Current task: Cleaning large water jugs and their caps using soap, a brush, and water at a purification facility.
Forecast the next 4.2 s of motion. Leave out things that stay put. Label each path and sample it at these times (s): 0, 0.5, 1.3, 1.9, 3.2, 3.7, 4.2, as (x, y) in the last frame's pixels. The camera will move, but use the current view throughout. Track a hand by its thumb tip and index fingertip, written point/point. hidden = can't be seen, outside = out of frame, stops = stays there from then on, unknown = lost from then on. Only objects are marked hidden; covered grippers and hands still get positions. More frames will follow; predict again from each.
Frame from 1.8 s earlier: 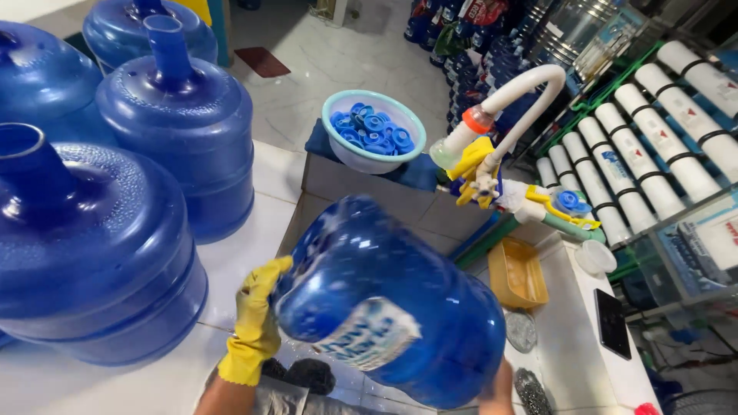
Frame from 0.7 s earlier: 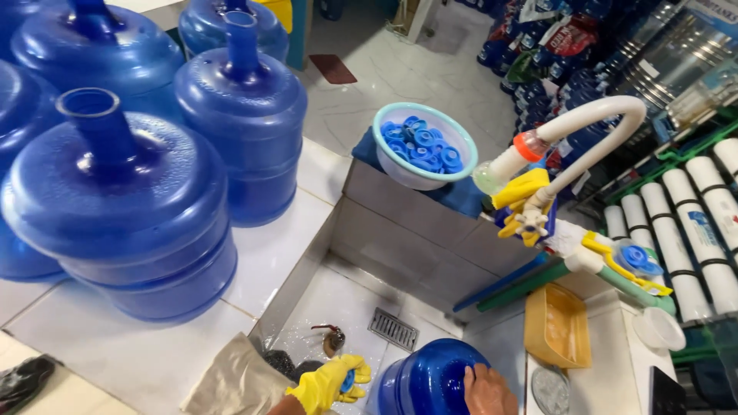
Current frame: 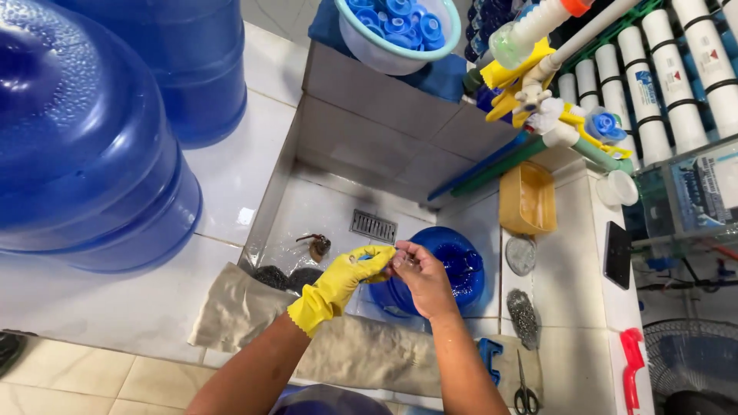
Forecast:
blue jug cap: (367, 258) (357, 271) (353, 290) (338, 302) (337, 304) (338, 281) (340, 274)
left hand: (391, 253)/(391, 250) (365, 223)/(389, 246) (363, 273)/(369, 274) (354, 285)/(357, 286) (354, 283)/(360, 286) (343, 260)/(365, 270) (350, 252)/(361, 254)
right hand: (396, 262)/(400, 244) (366, 270)/(366, 259) (352, 295)/(352, 265) (334, 298)/(335, 280) (334, 296)/(331, 274) (325, 287)/(327, 266) (338, 272)/(340, 253)

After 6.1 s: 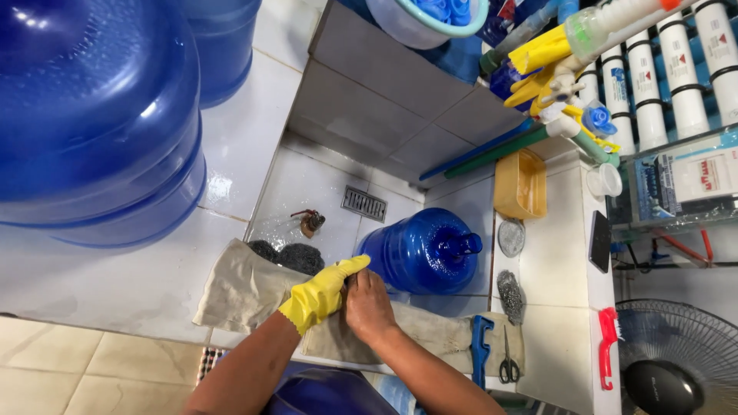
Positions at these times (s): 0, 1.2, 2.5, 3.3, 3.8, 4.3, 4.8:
blue jug cap: hidden hidden (335, 247) (324, 249) (336, 246) (356, 238) (372, 206)
red scrub brush: (608, 344) (608, 344) (608, 344) (608, 344) (549, 245) (540, 204) (394, 228)
left hand: (355, 247)/(362, 259) (422, 254)/(392, 262) (337, 229)/(344, 227) (329, 231)/(336, 230) (340, 226)/(344, 226) (367, 232)/(358, 212) (373, 182)/(387, 185)
right hand: (354, 289)/(351, 271) (532, 300)/(544, 293) (491, 145)/(506, 142) (541, 282)/(542, 287) (550, 271)/(552, 259) (547, 217)/(540, 218) (408, 242)/(399, 238)

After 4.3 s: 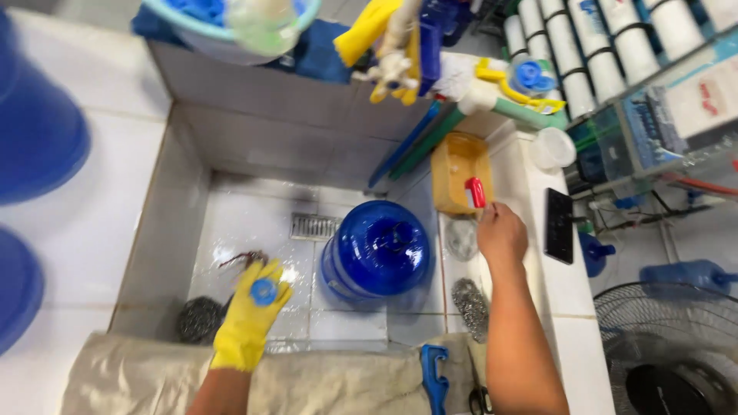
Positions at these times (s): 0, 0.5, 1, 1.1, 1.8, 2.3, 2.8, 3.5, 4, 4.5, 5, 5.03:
blue jug cap: (264, 292) (281, 249) (262, 245) (258, 239) (254, 225) (252, 217) (251, 222) (250, 230) (249, 238) (249, 247) (248, 242) (241, 242)
red scrub brush: (477, 197) (278, 281) (262, 248) (254, 240) (296, 170) (251, 217) (227, 230) (251, 236) (232, 248) (238, 254) (244, 258) (237, 265)
left hand: (274, 283)/(265, 260) (271, 224)/(295, 220) (240, 206)/(268, 205) (239, 201)/(259, 196) (244, 133)/(267, 132) (209, 191)/(253, 182) (196, 193)/(235, 187) (234, 200)/(253, 197) (189, 216)/(262, 208) (189, 216)/(260, 222) (232, 215)/(251, 217) (232, 213)/(249, 216)
right hand: (487, 212)/(484, 213) (297, 294)/(294, 289) (265, 267)/(266, 254) (266, 249)/(271, 233) (386, 66)/(429, 70) (242, 243)/(262, 235) (236, 255)/(243, 231) (265, 267)/(268, 236) (243, 272)/(252, 248) (246, 280)/(252, 252) (251, 286)/(260, 258) (245, 294)/(255, 264)

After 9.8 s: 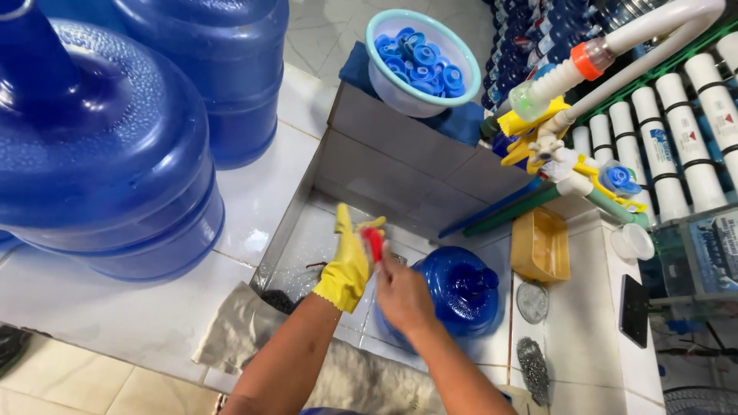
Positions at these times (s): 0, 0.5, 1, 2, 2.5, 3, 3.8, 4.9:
blue jug cap: (370, 242) (361, 243) hidden hidden hidden (386, 202) (369, 214) (385, 202)
red scrub brush: (375, 246) (372, 265) (390, 258) (439, 200) (409, 207) (390, 258) (418, 300) (668, 396)
left hand: (337, 211)/(379, 218) (360, 216)/(383, 226) (389, 233)/(389, 228) (405, 185)/(394, 177) (389, 179)/(393, 185) (386, 179)/(385, 192) (379, 202)/(372, 209) (382, 172)/(379, 182)
right hand: (382, 265)/(386, 247) (379, 281)/(380, 268) (384, 271)/(390, 257) (437, 210)/(435, 206) (407, 221)/(401, 220) (390, 275)/(384, 273) (406, 312)/(405, 316) (414, 226)/(417, 209)

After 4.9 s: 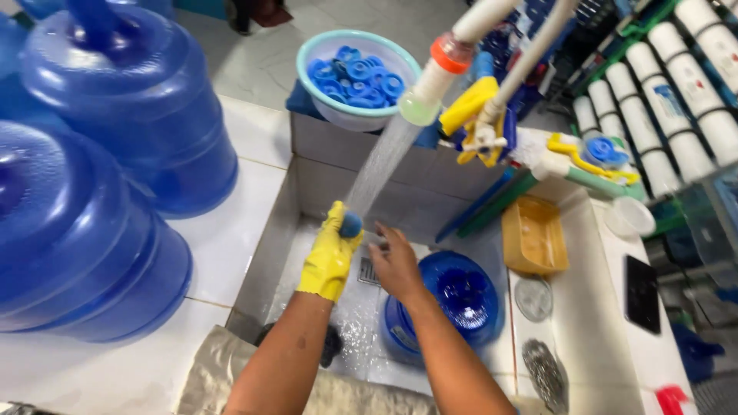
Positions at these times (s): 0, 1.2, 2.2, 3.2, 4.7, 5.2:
blue jug cap: (351, 226) (350, 242) (348, 253) (350, 215) (406, 52) hidden
left hand: (340, 197)/(343, 206) (372, 247)/(349, 223) (339, 228)/(351, 228) (337, 201)/(354, 201) unknown
right hand: (377, 247)/(379, 228) (477, 149)/(506, 158) (355, 264)/(347, 239) (361, 196)/(360, 187) (397, 73)/(418, 41) (485, 217)/(491, 220)

